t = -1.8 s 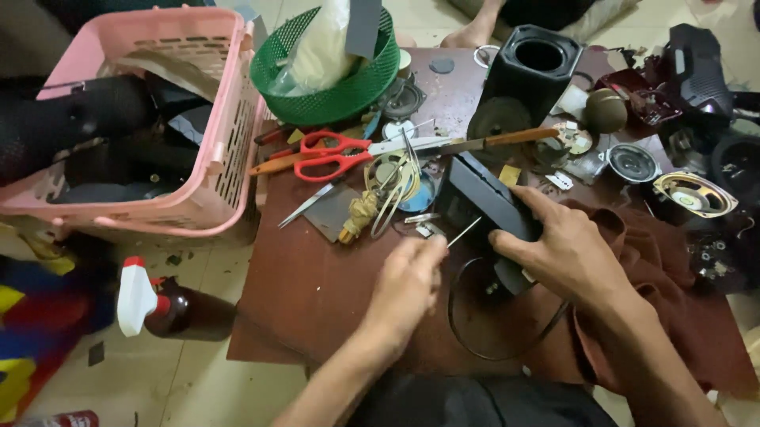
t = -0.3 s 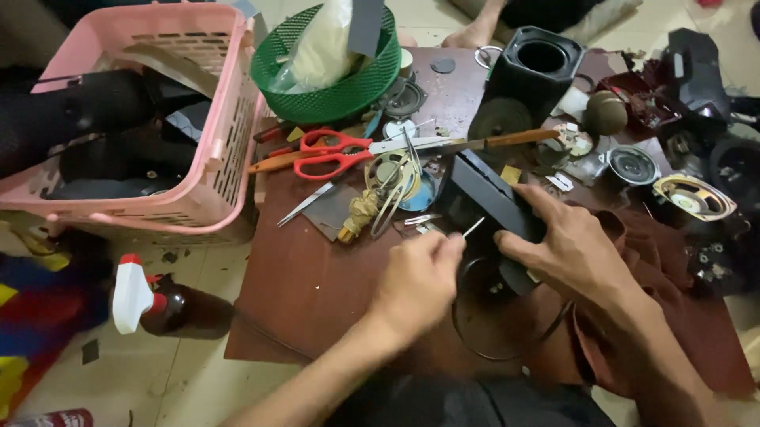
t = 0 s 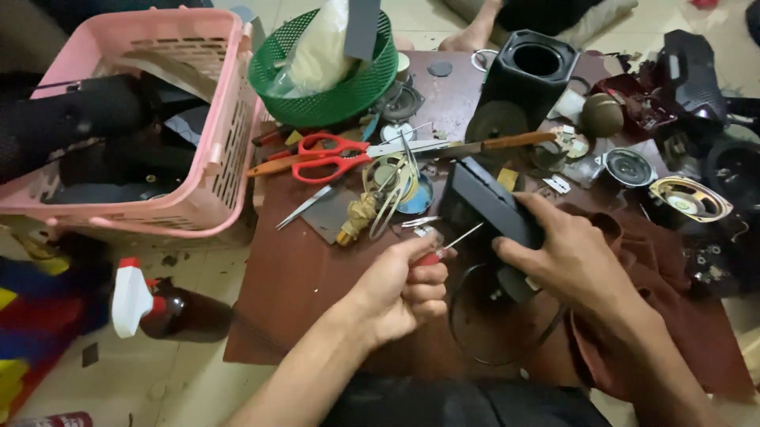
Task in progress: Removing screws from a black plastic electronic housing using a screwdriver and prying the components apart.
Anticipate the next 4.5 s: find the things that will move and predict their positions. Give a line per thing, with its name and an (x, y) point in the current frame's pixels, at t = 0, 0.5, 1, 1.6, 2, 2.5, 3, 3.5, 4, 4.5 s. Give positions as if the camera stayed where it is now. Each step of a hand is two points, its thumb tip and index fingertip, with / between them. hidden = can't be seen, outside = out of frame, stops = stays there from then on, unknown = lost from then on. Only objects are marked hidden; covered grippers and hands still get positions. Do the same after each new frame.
red-handled screwdriver: (444, 249) (454, 250) (446, 255) (447, 248) (453, 255) (451, 249) (444, 256) (451, 248) (459, 242) (455, 229)
left hand: (434, 239)/(445, 257) (453, 255)/(432, 257) (438, 245)/(442, 261) (450, 250)/(431, 256) (444, 244)/(446, 264) (448, 254)/(431, 255) (439, 245)/(441, 262) (450, 252)/(437, 256) (451, 230)/(460, 247) (458, 228)/(436, 229)
right hand: (504, 251)/(517, 202) (508, 250)/(521, 201) (505, 249)/(518, 198) (504, 249)/(518, 200) (509, 247)/(522, 196) (501, 245)/(529, 213) (507, 247)/(524, 194) (502, 247)/(525, 212) (511, 242)/(528, 194) (508, 240)/(530, 191)

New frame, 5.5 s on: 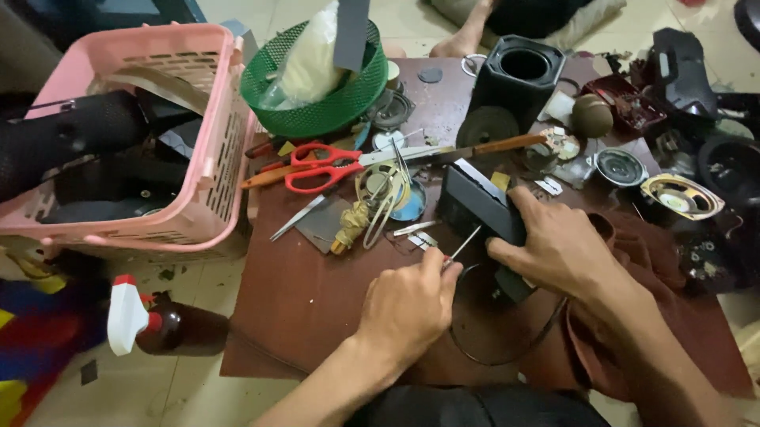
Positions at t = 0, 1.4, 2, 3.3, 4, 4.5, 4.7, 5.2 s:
left hand: (453, 267)/(437, 275) (434, 248)/(445, 267) (450, 252)/(431, 262) (436, 252)/(440, 268) (434, 248)/(440, 270) (441, 253)/(437, 272) (438, 248)/(448, 268) (442, 246)/(444, 268)
right hand: (501, 247)/(522, 211) (500, 242)/(523, 203) (503, 244)/(518, 195) (500, 248)/(522, 206) (500, 244)/(521, 202) (499, 245)/(520, 191) stops

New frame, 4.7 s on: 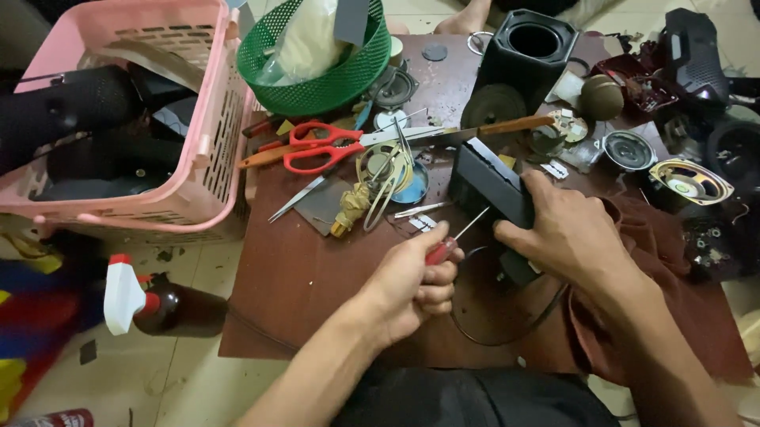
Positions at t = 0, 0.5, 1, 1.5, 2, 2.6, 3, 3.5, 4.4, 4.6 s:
red-handled screwdriver: (452, 241) (462, 238) (451, 236) (449, 236) (448, 238) (454, 230) (455, 226) (450, 226) (449, 221) (446, 220)
left hand: (443, 233)/(453, 254) (448, 231)/(448, 254) (453, 235)/(440, 245) (451, 245)/(437, 237) (451, 249)/(439, 241) (443, 227)/(443, 249) (444, 225)/(440, 251) (438, 220)/(434, 253) (434, 199)/(438, 245) (447, 218)/(429, 221)
right hand: (506, 231)/(530, 178) (507, 230)/(530, 180) (505, 229)/(533, 179) (503, 228)/(535, 174) (502, 228)/(534, 173) (505, 225)/(535, 171) (504, 226)/(534, 172) (503, 223)/(536, 173) (504, 212)/(526, 194) (499, 215)/(523, 191)

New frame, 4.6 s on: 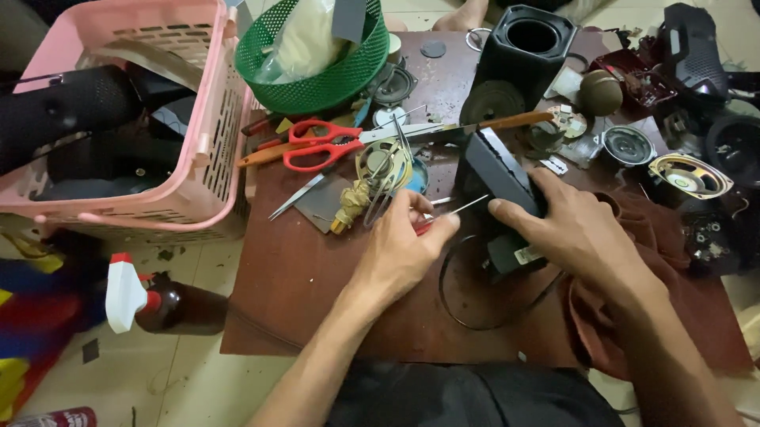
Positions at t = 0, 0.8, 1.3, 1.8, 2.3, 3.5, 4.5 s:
black plastic speaker housing with cable: (501, 199) (498, 208) (491, 212) (493, 200) (466, 186) (483, 196) (507, 161)
red-handled screwdriver: (444, 217) (397, 228) (391, 220) stops
left hand: (446, 215)/(429, 218) (392, 220)/(378, 233) (532, 238)/(497, 225) (543, 227)/(496, 212) (505, 187)/(474, 195) (524, 210)/(482, 211) (468, 183)/(471, 187)
right hand: (499, 211)/(523, 187) (513, 189)/(497, 200) (506, 188)/(496, 208) (526, 187)/(504, 196) (514, 173)/(492, 183) (518, 170)/(481, 183) (574, 129)/(525, 140)

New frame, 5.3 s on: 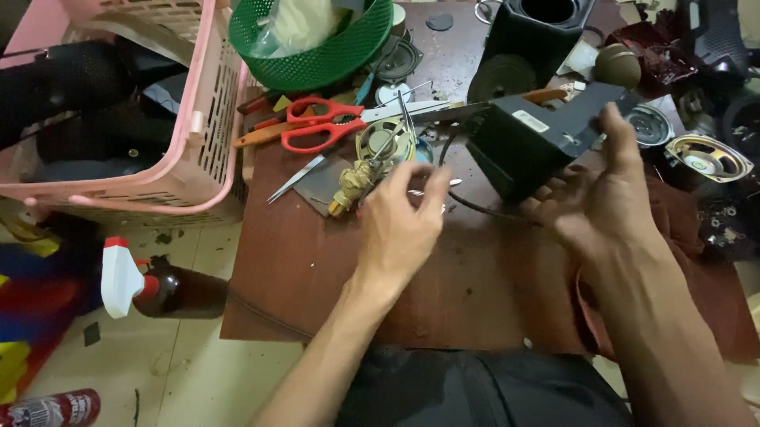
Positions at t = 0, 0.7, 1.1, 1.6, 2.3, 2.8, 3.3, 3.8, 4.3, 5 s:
black plastic speaker housing with cable: (546, 138) (563, 149) (573, 138) (566, 143) (559, 151) (573, 147) (581, 173) (536, 127) (545, 129) (556, 130)
red-handled screwdriver: (416, 193) (396, 232) stops
flat metal prying tool: hidden hidden hidden hidden (519, 185) (534, 197) (543, 239) (485, 173) (481, 193) (499, 189)
left hand: (442, 176)/(435, 177) (407, 195)/(395, 182) (383, 182)/(376, 178) (377, 170)/(376, 173) (503, 200)/(503, 200) (511, 209)/(507, 212) (532, 246)/(516, 241) (474, 180)/(487, 199) (468, 202)/(482, 204) (498, 197)/(477, 211)
right hand: (610, 109)/(567, 119) (643, 112)/(588, 117) (655, 109)/(590, 105) (649, 109)/(588, 109) (631, 117)/(589, 114) (641, 135)/(595, 117) (657, 146)/(589, 122) (560, 146)/(539, 132) (563, 151)/(548, 133) (574, 119)/(546, 132)

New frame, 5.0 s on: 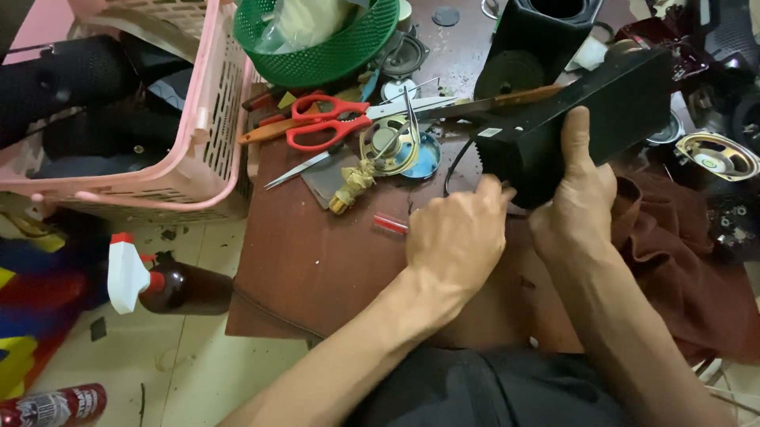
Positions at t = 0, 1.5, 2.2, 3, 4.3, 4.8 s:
black plastic speaker housing with cable: (564, 128) (540, 172) (547, 169) (533, 164) (539, 157) (529, 170)
left hand: (505, 195)/(482, 210) (478, 182)/(462, 199) (505, 178)/(496, 204) (488, 195)/(493, 226) (485, 206)/(478, 243) (490, 192)/(497, 213)
right hand: (583, 117)/(554, 130) (566, 115)/(537, 140) (594, 121)/(545, 139) (595, 105)/(551, 128) (588, 119)/(531, 145) (594, 102)/(550, 130)

